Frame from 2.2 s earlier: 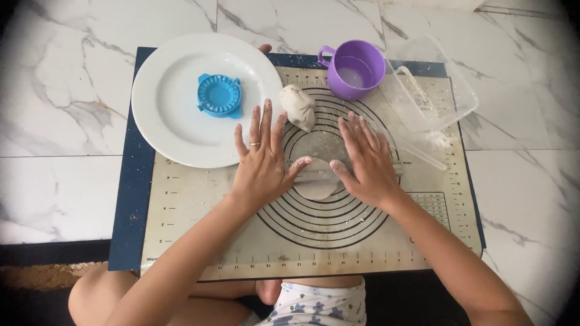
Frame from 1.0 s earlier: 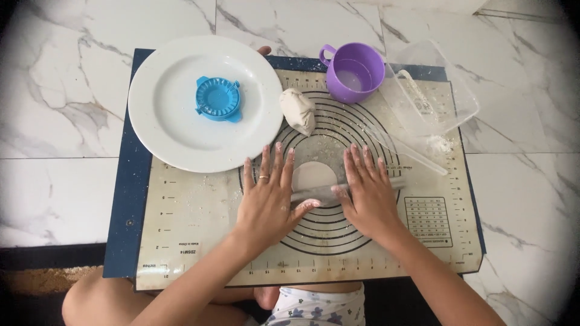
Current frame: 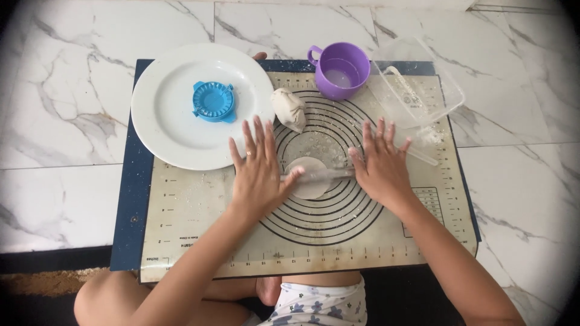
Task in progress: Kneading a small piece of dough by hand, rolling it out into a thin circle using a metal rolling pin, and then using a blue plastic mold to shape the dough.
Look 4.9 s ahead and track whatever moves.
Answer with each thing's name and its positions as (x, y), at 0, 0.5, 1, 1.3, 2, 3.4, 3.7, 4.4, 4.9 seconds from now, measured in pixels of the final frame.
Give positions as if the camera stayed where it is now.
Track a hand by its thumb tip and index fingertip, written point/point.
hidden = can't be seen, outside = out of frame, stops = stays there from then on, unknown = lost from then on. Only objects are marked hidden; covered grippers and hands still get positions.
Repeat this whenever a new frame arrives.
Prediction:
metal rolling pin: (318, 175) (318, 172) (317, 170) (315, 168) (316, 170) (315, 173) (313, 164) (312, 152) (311, 152)
left hand: (304, 166)/(267, 123) (301, 160)/(265, 119) (298, 152)/(264, 117) (298, 153)/(264, 113) (297, 154)/(264, 115) (303, 165)/(266, 118) (294, 191)/(293, 169) (281, 164)/(284, 156) (282, 162)/(280, 156)
right hand: (351, 146)/(366, 122) (346, 151)/(360, 128) (347, 145)/(357, 122) (342, 142)/(354, 120) (345, 150)/(358, 125) (349, 153)/(358, 124) (342, 187)/(344, 167) (329, 165)/(329, 137) (327, 164)/(328, 134)

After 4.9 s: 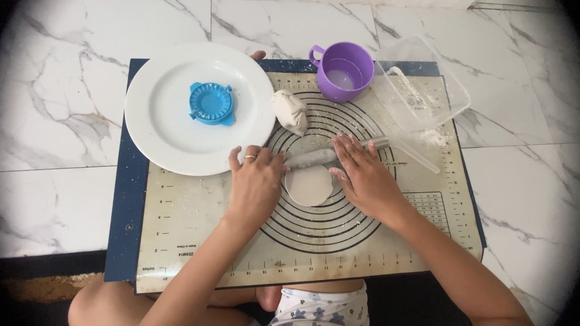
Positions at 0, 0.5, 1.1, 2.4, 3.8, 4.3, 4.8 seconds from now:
metal rolling pin: (314, 158) (318, 167) (324, 197) (322, 185) (321, 172) (322, 172) (322, 181)
left hand: (284, 168)/(281, 161) (315, 145)/(284, 107) (324, 208)/(292, 160) (314, 172)/(273, 134) (310, 162)/(271, 114) (308, 158)/(264, 111) (310, 181)/(266, 133)
right hand: (331, 170)/(332, 139) (348, 140)/(350, 118) (349, 213)/(355, 173) (343, 191)/(351, 154) (338, 179)/(343, 139) (337, 171)/(340, 132) (340, 188)/(340, 154)

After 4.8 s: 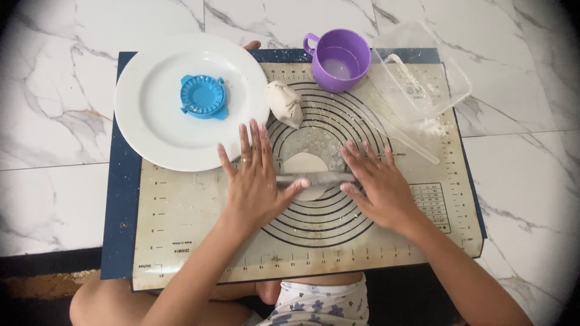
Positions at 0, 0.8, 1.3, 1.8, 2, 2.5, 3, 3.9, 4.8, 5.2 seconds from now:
metal rolling pin: (322, 178) (324, 178) (357, 162) (378, 152) stops
translucent plastic knife: (400, 136) (400, 136) (400, 136) (400, 136) (400, 136) (395, 139) (356, 171) (342, 177) (336, 205) (422, 142)
left hand: (309, 178)/(264, 130) (304, 177)/(263, 131) (300, 154)/(275, 118) (327, 171)/(288, 120) (327, 183)/(290, 123) (329, 205)/(297, 126) (329, 205)/(300, 126) (328, 194)/(308, 131) (315, 180)/(304, 155) (307, 180)/(305, 160)
right hand: (341, 185)/(340, 149) (343, 187)/(348, 146) (384, 179)/(389, 164) (416, 152)/(432, 132) (413, 153)/(421, 142) (417, 161)/(414, 151) (374, 187)/(377, 178) (355, 180)/(356, 187) (346, 207)/(348, 209) (436, 146)/(446, 157)

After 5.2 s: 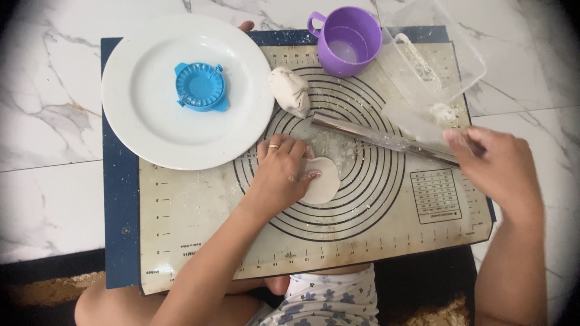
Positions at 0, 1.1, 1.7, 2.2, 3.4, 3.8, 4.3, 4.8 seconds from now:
flat round piece of dough: (315, 180) (312, 131) (319, 127) (342, 126) (323, 154) (327, 158) (351, 133) (330, 129)
blue plastic dumpling mold: (201, 86) (200, 91) (244, 98) (315, 154) (322, 151) (324, 148) (343, 130) (325, 131)
translucent plastic knife: (435, 134) (414, 119) stops
left hand: (312, 178)/(310, 157) (224, 95)/(168, 83) (249, 82)/(239, 86) (287, 113)/(317, 120) (295, 127)/(318, 135) (294, 122)/(311, 137) (316, 150)/(327, 115) (328, 144)/(326, 118)
right hand: (449, 137)/(457, 148) (317, 128)/(314, 123) (322, 122)/(319, 118) (367, 118)/(355, 112) (323, 136)/(333, 115) (323, 148)/(330, 124) (344, 122)/(353, 110) (353, 133)/(327, 110)

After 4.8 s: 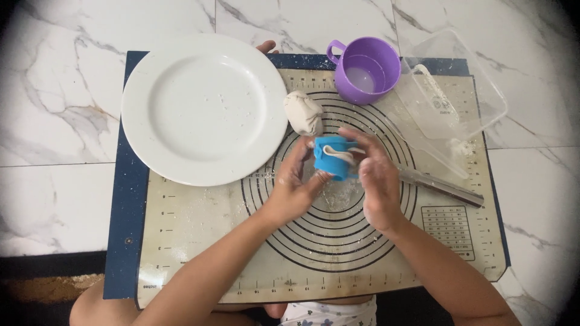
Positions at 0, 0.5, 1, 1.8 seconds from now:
flat round piece of dough: (341, 155) (362, 187) (358, 184) (293, 136)
blue plastic dumpling mold: (335, 158) (359, 191) (356, 189) (291, 139)
left hand: (337, 169)/(338, 144) (362, 201)/(343, 194) (360, 202)/(344, 194) (277, 133)/(289, 120)
right hand: (364, 163)/(339, 135) (407, 161)/(356, 167) (397, 138)/(362, 166) (353, 151)/(359, 138)

